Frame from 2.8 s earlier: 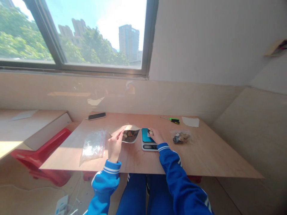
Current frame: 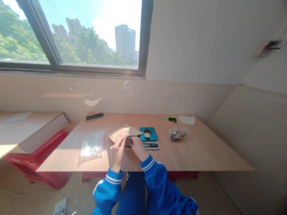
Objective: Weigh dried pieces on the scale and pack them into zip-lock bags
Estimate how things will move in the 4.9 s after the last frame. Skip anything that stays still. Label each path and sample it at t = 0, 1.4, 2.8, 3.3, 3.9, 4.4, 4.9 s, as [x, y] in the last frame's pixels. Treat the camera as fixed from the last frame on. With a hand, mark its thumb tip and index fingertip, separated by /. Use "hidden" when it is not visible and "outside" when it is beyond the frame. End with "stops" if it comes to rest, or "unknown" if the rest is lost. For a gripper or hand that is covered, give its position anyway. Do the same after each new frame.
left hand: [125, 140]/[126, 136] [123, 132]/[123, 130] [127, 142]/[127, 138] [127, 142]/[127, 138] [123, 140]/[124, 137] [121, 139]/[121, 136] [121, 139]/[121, 136]
right hand: [129, 143]/[125, 140] [153, 136]/[153, 133] unknown

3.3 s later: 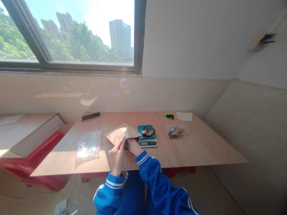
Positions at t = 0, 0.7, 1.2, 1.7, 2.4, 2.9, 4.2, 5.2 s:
small dried piece: hidden hidden hidden hidden hidden [133, 130] [131, 149] [140, 126]
left hand: [124, 142]/[124, 138] [120, 140]/[121, 136] [118, 139]/[118, 136] [118, 139]/[118, 136] [117, 139]/[118, 137] [108, 138]/[108, 136] unknown
right hand: [124, 143]/[121, 138] [125, 145]/[123, 146] [152, 128]/[151, 129] [152, 128]/[149, 123] [138, 123]/[138, 120] [145, 119]/[145, 119] [134, 152]/[127, 150] [137, 140]/[133, 139]

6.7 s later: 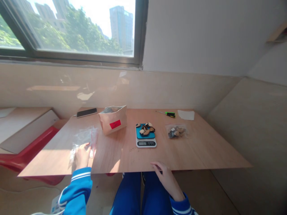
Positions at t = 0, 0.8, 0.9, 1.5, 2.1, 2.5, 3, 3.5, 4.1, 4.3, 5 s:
clear zip-lock bag: [84, 143] [127, 145] [128, 146] [136, 152] [127, 154] [119, 156] [123, 150] [126, 148] [130, 147] [129, 144] [127, 142]
bunch of dried pieces: [147, 129] [147, 129] [147, 129] [147, 129] [147, 129] [146, 129] [147, 129] [137, 129] [130, 136] [131, 138] [129, 141]
left hand: [91, 147]/[91, 145] [127, 161]/[128, 149] [126, 161]/[128, 149] [131, 163]/[131, 150] [117, 151]/[117, 147] [113, 153]/[114, 154] [116, 146]/[116, 147] unknown
right hand: [154, 165]/[149, 164] [132, 157]/[128, 151] [131, 159]/[130, 152] [133, 156]/[134, 157] [142, 144]/[143, 135] [143, 135]/[144, 125] [146, 132]/[147, 125] [138, 133]/[136, 124] [133, 134]/[124, 131] [134, 134]/[126, 127] [139, 127]/[138, 127]

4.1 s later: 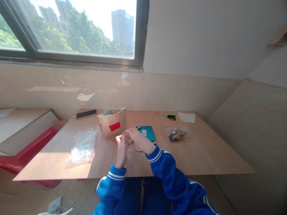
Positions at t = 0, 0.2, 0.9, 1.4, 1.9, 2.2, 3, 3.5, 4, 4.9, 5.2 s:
clear zip-lock bag: [130, 150] [128, 148] [126, 146] [131, 147] [140, 148] [140, 151] [148, 159] [145, 158] [145, 155] [141, 153] [142, 156]
bunch of dried pieces: [129, 140] [131, 142] [128, 145] [133, 147] [140, 151] [141, 155] [148, 163] [145, 161] [144, 157] [141, 158] [143, 161]
left hand: [124, 134]/[125, 136] [121, 136]/[122, 137] [116, 137]/[118, 139] [123, 136]/[126, 137] [126, 146]/[132, 142] [129, 145]/[129, 149] [134, 147]/[137, 150] [130, 146]/[131, 146] [128, 148]/[128, 147] [126, 148]/[128, 147] [130, 149]/[128, 149]
right hand: [133, 138]/[124, 134] [134, 137]/[126, 130] [139, 129]/[138, 130] [139, 134]/[135, 129] [152, 133]/[150, 136] [154, 138]/[152, 140] [167, 146]/[165, 148] [164, 148]/[161, 147] [164, 148]/[162, 147] [157, 146]/[153, 143] [159, 146]/[156, 147]

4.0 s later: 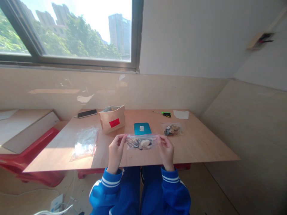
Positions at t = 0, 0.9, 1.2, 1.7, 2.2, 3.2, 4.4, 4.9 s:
left hand: [127, 138]/[127, 138] [125, 137]/[127, 138] [128, 138]/[127, 139] [127, 139]/[126, 140] [127, 138]/[127, 140] [126, 138]/[127, 140] [128, 139]/[127, 141] [131, 141]/[130, 143]
right hand: [157, 138]/[156, 138] [152, 136]/[149, 135] [154, 135]/[151, 137] [154, 137]/[153, 138] [155, 137]/[152, 138] [153, 137]/[150, 139] [148, 140]/[148, 139] [150, 138]/[148, 139]

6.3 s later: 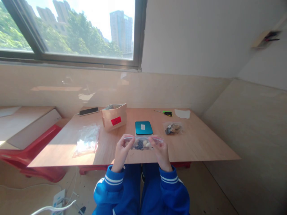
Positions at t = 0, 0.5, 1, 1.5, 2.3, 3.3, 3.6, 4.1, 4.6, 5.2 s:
clear zip-lock bag: [142, 143] [141, 144] [140, 145] [142, 148] [140, 148] [139, 147] [140, 145] [136, 145] [142, 146] [174, 140]
bunch of dried pieces: [142, 145] [141, 145] [140, 146] [142, 150] [140, 150] [139, 149] [140, 147] [136, 147] [142, 148] [173, 142]
left hand: [135, 138]/[134, 139] [135, 139]/[134, 140] [133, 139]/[132, 139] [137, 142]/[136, 142] [138, 144]/[138, 144] [138, 143]/[138, 142] [137, 141]/[139, 142] [130, 138]/[132, 142] [131, 139]/[136, 136] [122, 138]/[128, 139]
right hand: [149, 138]/[148, 139] [147, 140]/[146, 140] [146, 141]/[145, 141] [147, 143]/[146, 145] [143, 143]/[143, 145] [142, 142]/[141, 144] [143, 137]/[141, 142] [142, 140]/[143, 146] [154, 140]/[152, 142] [180, 130]/[187, 131]

